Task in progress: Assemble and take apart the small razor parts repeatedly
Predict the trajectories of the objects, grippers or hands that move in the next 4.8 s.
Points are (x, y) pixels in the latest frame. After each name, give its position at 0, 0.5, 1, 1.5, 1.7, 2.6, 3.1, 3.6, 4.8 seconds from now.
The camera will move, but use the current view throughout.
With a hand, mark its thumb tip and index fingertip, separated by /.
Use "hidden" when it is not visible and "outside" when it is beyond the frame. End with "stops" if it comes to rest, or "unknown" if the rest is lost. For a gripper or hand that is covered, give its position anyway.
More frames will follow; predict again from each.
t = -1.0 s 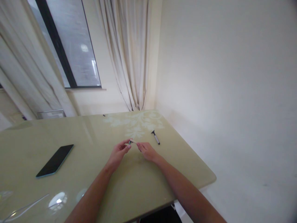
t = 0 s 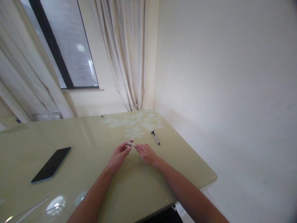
white toothbrush: (135, 146) (137, 146) (135, 146) (136, 145) (135, 148) (162, 131) (161, 133) (160, 131) (160, 131)
black and silver razor handle: (156, 139) (156, 139) (156, 139) (156, 139) (156, 139) (156, 139) (156, 139) (155, 136) (116, 145)
green and black razor cartridge: (129, 146) (132, 145) (129, 144) (129, 143) (130, 142) (150, 139) (151, 138) (113, 143) (109, 145)
green and black razor cartridge: (152, 132) (152, 132) (152, 132) (152, 132) (152, 132) (152, 132) (152, 132) (152, 132) (114, 138)
left hand: (132, 147)/(133, 142) (132, 147)/(133, 143) (131, 147)/(131, 141) (129, 146)/(130, 140) (130, 146)/(130, 140) (149, 142)/(148, 137) (149, 141)/(148, 138) (112, 146)/(112, 142) (108, 146)/(108, 142)
right hand: (135, 145)/(137, 154) (136, 145)/(138, 153) (134, 146)/(135, 154) (135, 145)/(137, 153) (134, 146)/(136, 154) (162, 132)/(161, 135) (162, 135)/(161, 134) (156, 137)/(155, 137) (158, 133)/(158, 131)

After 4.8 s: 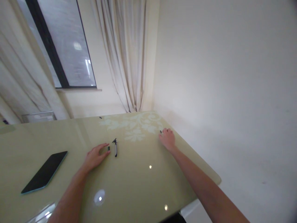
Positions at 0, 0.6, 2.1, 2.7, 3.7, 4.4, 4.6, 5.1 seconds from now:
white toothbrush: (161, 133) (124, 143) (127, 142) stops
black and silver razor handle: (116, 148) (115, 148) (143, 158) (152, 144) (156, 142) (146, 147) (147, 147) (147, 153)
green and black razor cartridge: (109, 149) (109, 149) (109, 149) (109, 149) (109, 149) (141, 148) stops
green and black razor cartridge: (114, 141) (114, 140) (134, 152) (138, 145) hidden (152, 138) stops
left hand: (108, 150)/(108, 145) (119, 152)/(114, 160) (134, 156)/(134, 148) (140, 149)/(140, 141) (109, 151)/(105, 147) (141, 153)/(140, 146) (141, 153)/(140, 144) (142, 151)/(143, 151)
right hand: (160, 135)/(159, 133) (125, 147)/(124, 144) (139, 150)/(139, 161) (153, 132)/(150, 144) (158, 131)/(154, 140) (141, 150)/(139, 152) (142, 149)/(139, 151) (142, 155)/(140, 150)

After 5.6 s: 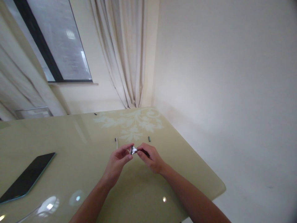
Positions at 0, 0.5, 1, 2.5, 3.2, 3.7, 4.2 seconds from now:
white toothbrush: (117, 146) (117, 146) (117, 146) (152, 138) (156, 131) (144, 145) (140, 148)
black and silver razor handle: (142, 151) (143, 152) (143, 153) hidden hidden (157, 141) (157, 141)
green and black razor cartridge: (132, 150) (132, 151) (132, 150) hidden hidden (153, 133) (153, 133)
green and black razor cartridge: (149, 139) (149, 139) (149, 139) hidden (149, 139) (136, 152) (135, 154)
left hand: (134, 155)/(133, 145) (135, 156)/(134, 146) (134, 154)/(134, 145) (149, 138)/(148, 144) (147, 141)/(146, 135) (136, 155)/(134, 149) (136, 156)/(132, 150)
right hand: (138, 152)/(136, 154) (138, 153)/(135, 156) (136, 152)/(136, 158) (152, 131)/(150, 139) (155, 130)/(153, 140) (137, 147)/(138, 154) (134, 151)/(134, 157)

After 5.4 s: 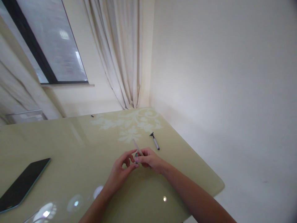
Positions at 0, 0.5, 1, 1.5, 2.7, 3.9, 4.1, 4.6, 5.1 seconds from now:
white toothbrush: (140, 151) (139, 150) (138, 152) (136, 153) (135, 156) (137, 153) (136, 153) (136, 153) (150, 143)
green and black razor cartridge: (137, 157) (132, 155) (128, 152) (126, 152) (125, 150) (126, 152) (126, 151) (126, 151) (134, 150)
left hand: (137, 163)/(137, 152) (133, 159)/(132, 150) (129, 155)/(129, 146) (128, 155)/(128, 147) (126, 154)/(126, 147) (126, 155)/(127, 147) (127, 155)/(127, 147) (128, 155)/(127, 147) (137, 153)/(134, 145)
right hand: (134, 160)/(136, 161) (138, 148)/(136, 156) (137, 151)/(142, 162) (135, 154)/(141, 164) (135, 155)/(141, 165) (135, 151)/(142, 163) stops

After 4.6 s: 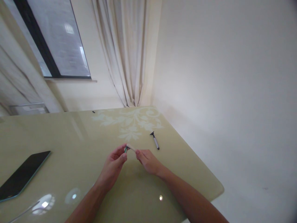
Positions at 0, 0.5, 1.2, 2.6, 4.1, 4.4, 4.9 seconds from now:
white toothbrush: (136, 151) (150, 142) (162, 135) (165, 141) (122, 141) (123, 145) (123, 145)
black and silver razor handle: (155, 141) (155, 141) (155, 141) (112, 148) (113, 149) (111, 148) (136, 153)
green and black razor cartridge: (152, 133) (152, 133) (152, 133) (110, 140) (111, 140) (109, 139) (129, 140)
green and black razor cartridge: (126, 149) (134, 148) (147, 139) (103, 149) stops
left hand: (127, 153)/(127, 145) (137, 151)/(134, 143) (148, 143)/(146, 138) (103, 151)/(103, 146) (117, 154)/(110, 161) (114, 152)/(110, 160) (129, 158)/(126, 165)

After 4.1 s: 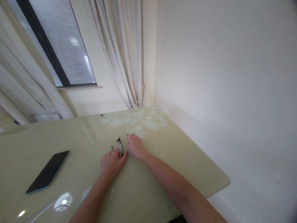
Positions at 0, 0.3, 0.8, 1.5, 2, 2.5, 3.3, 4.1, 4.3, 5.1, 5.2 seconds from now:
black and silver razor handle: (121, 147) (119, 147) (142, 148) (140, 154) (141, 150) (140, 151) (162, 132) (157, 135) (153, 138) (145, 144) (145, 143)
green and black razor cartridge: (118, 139) (117, 139) (135, 138) (129, 151) (132, 148) (131, 150) (152, 141) hidden hidden (155, 137) (155, 137)
green and black razor cartridge: (112, 148) (112, 148) (112, 148) (112, 148) (112, 148) (112, 148) (112, 148) (111, 148) (118, 145) (136, 145) (135, 145)
left hand: (125, 152)/(119, 159) (122, 150)/(119, 158) (136, 154)/(133, 161) (131, 155)/(130, 147) (128, 150)/(131, 146) (131, 153)/(130, 149) (152, 143)/(151, 139) (109, 150)/(108, 147) (118, 148)/(117, 144) (136, 151)/(137, 152) (136, 151)/(137, 154)
right hand: (129, 142)/(127, 139) (133, 144)/(133, 140) (137, 142)/(134, 148) (134, 149)/(138, 158) (136, 142)/(139, 154) (134, 147)/(140, 156) (162, 121)/(159, 132) (156, 125)/(154, 136) (147, 132)/(148, 140) (136, 146)/(139, 151) (136, 147)/(137, 150)

